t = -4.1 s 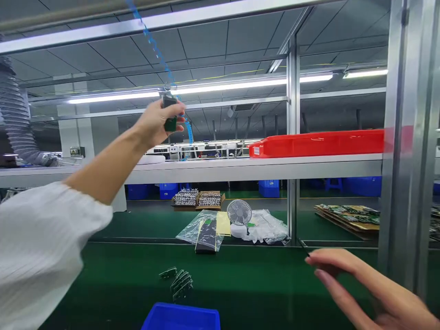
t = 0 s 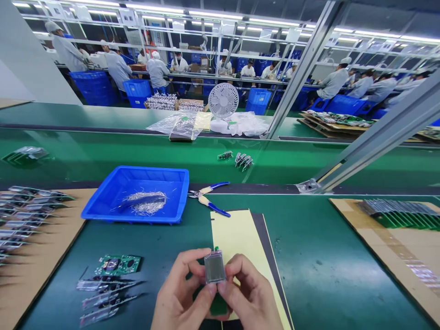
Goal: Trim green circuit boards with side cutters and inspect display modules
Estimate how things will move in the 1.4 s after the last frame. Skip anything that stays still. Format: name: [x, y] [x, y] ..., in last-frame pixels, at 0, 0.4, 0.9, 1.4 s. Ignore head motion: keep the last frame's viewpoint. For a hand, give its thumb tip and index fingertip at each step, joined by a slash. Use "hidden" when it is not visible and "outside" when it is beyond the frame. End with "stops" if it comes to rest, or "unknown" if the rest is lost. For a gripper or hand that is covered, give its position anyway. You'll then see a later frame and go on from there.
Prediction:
right hand: [220, 276]/[227, 283] [221, 283]/[220, 278] [215, 286]/[228, 285] [219, 280]/[223, 275]

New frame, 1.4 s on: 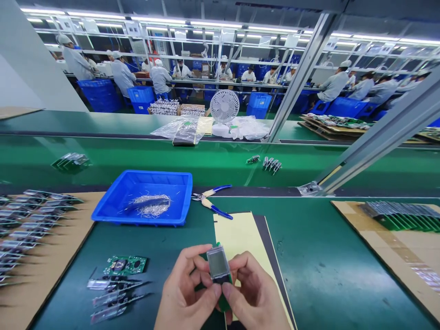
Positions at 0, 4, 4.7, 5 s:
bunch of green circuit boards: [71, 161] [166, 163] [73, 233] [99, 243]
left hand: [221, 273]/[212, 250] [168, 158]/[164, 156] [79, 240]/[84, 213] [100, 250]/[101, 224]
right hand: [223, 278]/[226, 275] [183, 211]/[190, 205] [175, 194]/[174, 199] [174, 189]/[174, 193]

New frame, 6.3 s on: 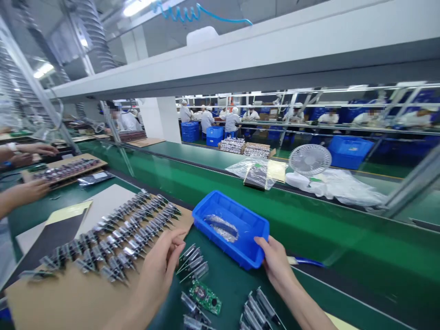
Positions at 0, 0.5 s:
blue plastic tray with wire clippings: [230, 229] [210, 256]
left hand: [183, 242]/[187, 233] [155, 254]/[166, 244]
right hand: [253, 231]/[251, 235] [235, 239]/[233, 235]

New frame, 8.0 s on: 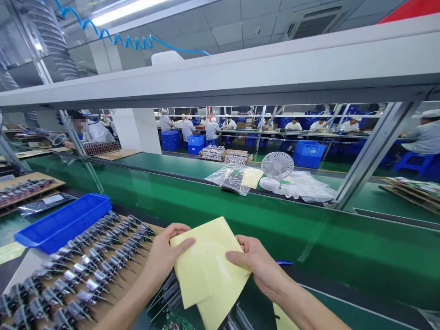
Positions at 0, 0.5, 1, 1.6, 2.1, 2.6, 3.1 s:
small yellow paper sheets: [210, 268] [210, 250] [214, 249] [213, 266] [212, 266] [212, 274] [212, 274]
blue-handled side cutters: [280, 266] [280, 266] [280, 266] [280, 266] [280, 266] [266, 279] [283, 252]
left hand: [197, 234]/[190, 227] [206, 247]/[203, 232] [199, 238]/[193, 227] [198, 273]/[213, 272] [193, 279]/[220, 272] [192, 280]/[213, 274] outside
right hand: [223, 253]/[223, 246] [226, 241]/[226, 243] [231, 240]/[232, 248] [221, 251]/[222, 243] [219, 248]/[222, 242] [277, 306]/[282, 295] [286, 264]/[288, 271]

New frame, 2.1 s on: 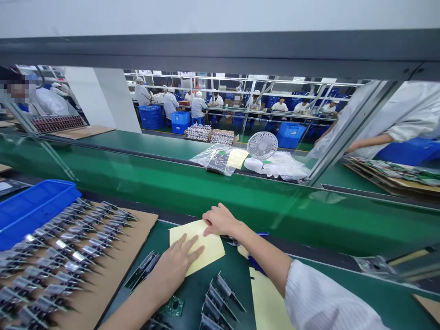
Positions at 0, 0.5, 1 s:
blue-handled side cutters: [247, 250] [247, 251] [264, 228]
left hand: [178, 259]/[205, 248] [177, 261]/[198, 252] outside
right hand: [204, 228]/[207, 222] [255, 271]/[260, 262] [266, 238]/[267, 242]

